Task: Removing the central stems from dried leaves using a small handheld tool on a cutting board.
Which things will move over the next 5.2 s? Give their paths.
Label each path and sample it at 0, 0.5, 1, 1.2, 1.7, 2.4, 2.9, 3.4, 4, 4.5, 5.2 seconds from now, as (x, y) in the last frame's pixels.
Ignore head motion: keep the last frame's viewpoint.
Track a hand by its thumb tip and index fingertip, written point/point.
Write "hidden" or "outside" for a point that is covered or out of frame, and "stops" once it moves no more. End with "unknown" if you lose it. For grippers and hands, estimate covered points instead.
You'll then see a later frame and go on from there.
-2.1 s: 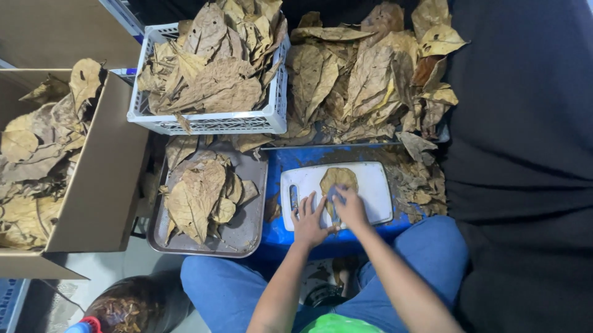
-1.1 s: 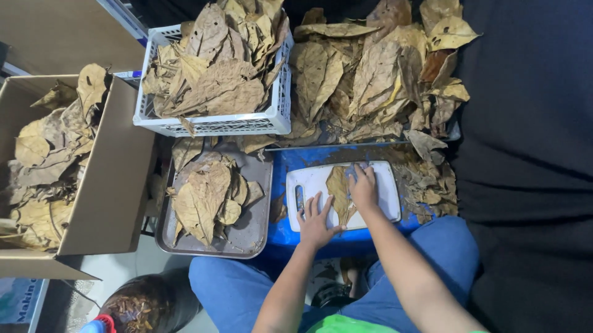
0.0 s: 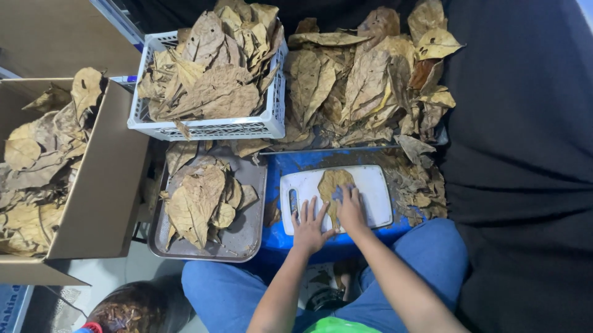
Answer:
blue-grey cloth: (342, 193) (345, 175) (337, 221) (333, 224) (345, 181) (333, 222) (336, 198) (344, 175) (336, 223) (336, 186) (331, 224)
right hand: (337, 201)/(341, 186) (339, 179)/(348, 169) (336, 222)/(337, 210) (334, 228)/(334, 217) (341, 186)/(348, 177) (331, 225)/(336, 217) (334, 202)/(339, 195) (336, 178)/(344, 168) (334, 231)/(335, 223) (339, 192)/(339, 184) (330, 228)/(327, 216)

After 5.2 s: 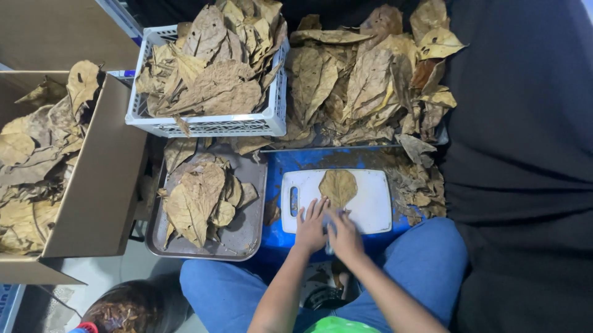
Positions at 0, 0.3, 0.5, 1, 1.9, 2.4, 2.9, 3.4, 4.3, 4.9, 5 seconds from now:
blue-grey cloth: (331, 223) (334, 218) (337, 201) (350, 176) (331, 206) (324, 176) (336, 222) (328, 202) (334, 222) (339, 192) (341, 184)
rounded tan dried leaf: (338, 189) (337, 189) (336, 187) (331, 193) (338, 187) (333, 204) (338, 190) (338, 186) (338, 189) (333, 187) (331, 192)
left hand: (330, 228)/(327, 201) (331, 231)/(327, 201) (335, 235)/(327, 201) (342, 234)/(326, 201) (333, 234)/(323, 198) (341, 235)/(323, 198) (337, 235)/(323, 199) (336, 234)/(321, 198) (335, 235)/(323, 198) (342, 233)/(327, 198) (343, 233)/(327, 198)
right hand: (329, 227)/(326, 215) (333, 223)/(329, 207) (335, 210)/(335, 192) (347, 179)/(350, 167) (331, 211)/(332, 202) (323, 180)/(326, 172) (335, 226)/(336, 216) (329, 208)/(329, 197) (333, 223)/(334, 212) (337, 197)/(342, 189) (340, 189)/(345, 181)

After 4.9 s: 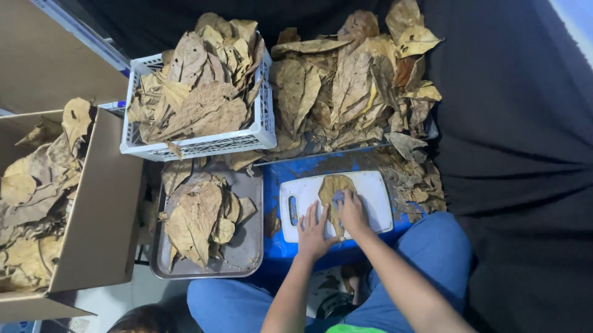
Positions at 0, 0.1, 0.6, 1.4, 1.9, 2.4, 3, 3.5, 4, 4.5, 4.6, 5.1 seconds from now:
blue-grey cloth: (340, 197) (341, 189) (347, 189) (346, 196) (350, 184) (338, 225) (328, 188) (353, 182) (368, 200) stops
rounded tan dried leaf: (333, 192) (331, 197) (333, 199) (335, 198) (333, 199) (340, 194) (334, 198) (335, 199) (346, 195) (341, 201) (339, 200) (212, 196)
left hand: (344, 239)/(328, 204) (345, 238)/(328, 204) (345, 239)/(329, 205) (345, 239)/(329, 205) (346, 238)/(328, 205) (340, 237)/(328, 203) (344, 239)/(323, 204) (339, 236)/(333, 208) (335, 232)/(333, 208) (319, 232)/(320, 200) (321, 234)/(320, 203) (334, 230)/(328, 207)
right hand: (339, 202)/(343, 194) (341, 194)/(346, 185) (345, 191)/(351, 186) (346, 199)/(350, 190) (350, 183)/(353, 176) (339, 233)/(338, 222) (328, 193)/(331, 181) (351, 188)/(350, 177) (346, 247)/(337, 219) (345, 234)/(334, 219) (343, 228)/(332, 210) (209, 236)/(201, 222)

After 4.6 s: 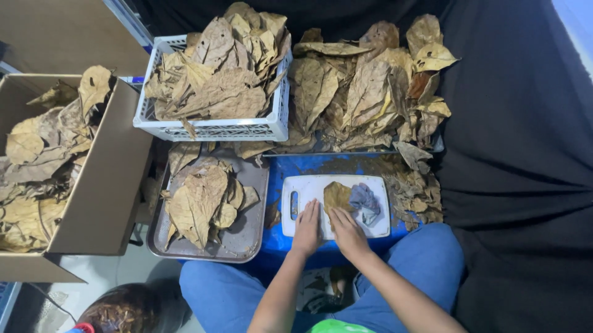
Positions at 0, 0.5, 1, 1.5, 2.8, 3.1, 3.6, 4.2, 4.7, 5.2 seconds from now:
blue-grey cloth: (364, 203) (364, 203) (364, 203) (364, 203) (364, 203) (364, 203) (360, 199) (335, 223) (341, 197) (344, 180)
rounded tan dried leaf: (337, 199) (215, 183) (195, 194) stops
left hand: (316, 232)/(318, 201) (328, 229)/(325, 206) (329, 230)/(327, 205) (335, 230)/(326, 204) (329, 231)/(320, 201) (324, 229)/(328, 206) (337, 235)/(330, 207) stops
right hand: (338, 227)/(329, 209) (210, 223)/(203, 208) (231, 248)/(199, 219) (295, 140)/(300, 104) (344, 239)/(339, 215) (335, 245)/(333, 221) (368, 213)/(357, 197) (333, 229)/(340, 216) (335, 206)/(337, 193) (341, 183)/(344, 172)

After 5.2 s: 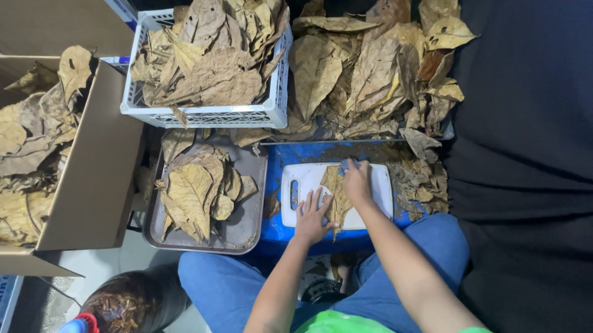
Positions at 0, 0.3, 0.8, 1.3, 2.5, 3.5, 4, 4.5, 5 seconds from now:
blue-grey cloth: (348, 167) (347, 196) (341, 200) (349, 171) (349, 181) (334, 213) (333, 194) (340, 191) (357, 206)
torn tan dried leaf with holes: (336, 190) (338, 184) (339, 182) (333, 190) (335, 186) (341, 184) (337, 177) (345, 179) (350, 191)
left hand: (340, 224)/(331, 194) (340, 223)/(332, 194) (336, 223)/(331, 195) (340, 225)/(326, 190) (338, 227)/(332, 199) (334, 226)/(328, 193) (335, 224)/(320, 187) (338, 228)/(320, 188) (335, 234)/(334, 198)
right hand: (345, 170)/(349, 158) (344, 205)/(340, 191) (334, 207)/(336, 195) (343, 177)/(345, 163) (342, 186)/(345, 173) (335, 220)/(334, 209) (328, 202)/(327, 189) (339, 189)/(340, 179) (354, 208)/(358, 198)

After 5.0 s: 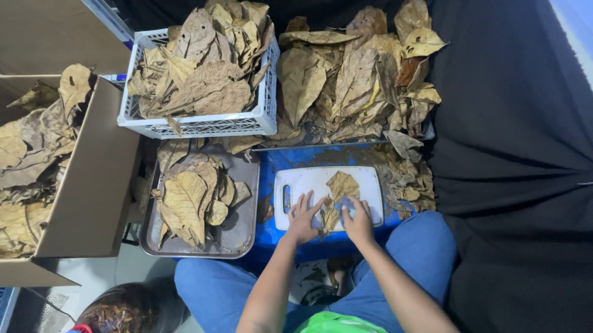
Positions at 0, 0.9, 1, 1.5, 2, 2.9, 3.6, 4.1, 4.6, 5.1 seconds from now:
blue-grey cloth: (347, 205) (329, 175) (329, 174) (348, 194) (326, 185) (331, 175) (318, 179) (313, 170) (334, 188) (319, 181)
torn tan dried leaf with holes: (339, 191) (327, 202) (327, 201) (331, 191) (325, 195) (325, 196) (323, 199) (324, 201) (325, 189) (324, 200)
right hand: (344, 207)/(347, 198) (326, 175)/(332, 167) (326, 173)/(333, 165) (347, 193)/(351, 185) (323, 189)/(325, 184) (333, 172)/(336, 166) (317, 184)/(316, 178) (309, 168)/(313, 162) (334, 185)/(335, 177) (321, 186)/(319, 180)

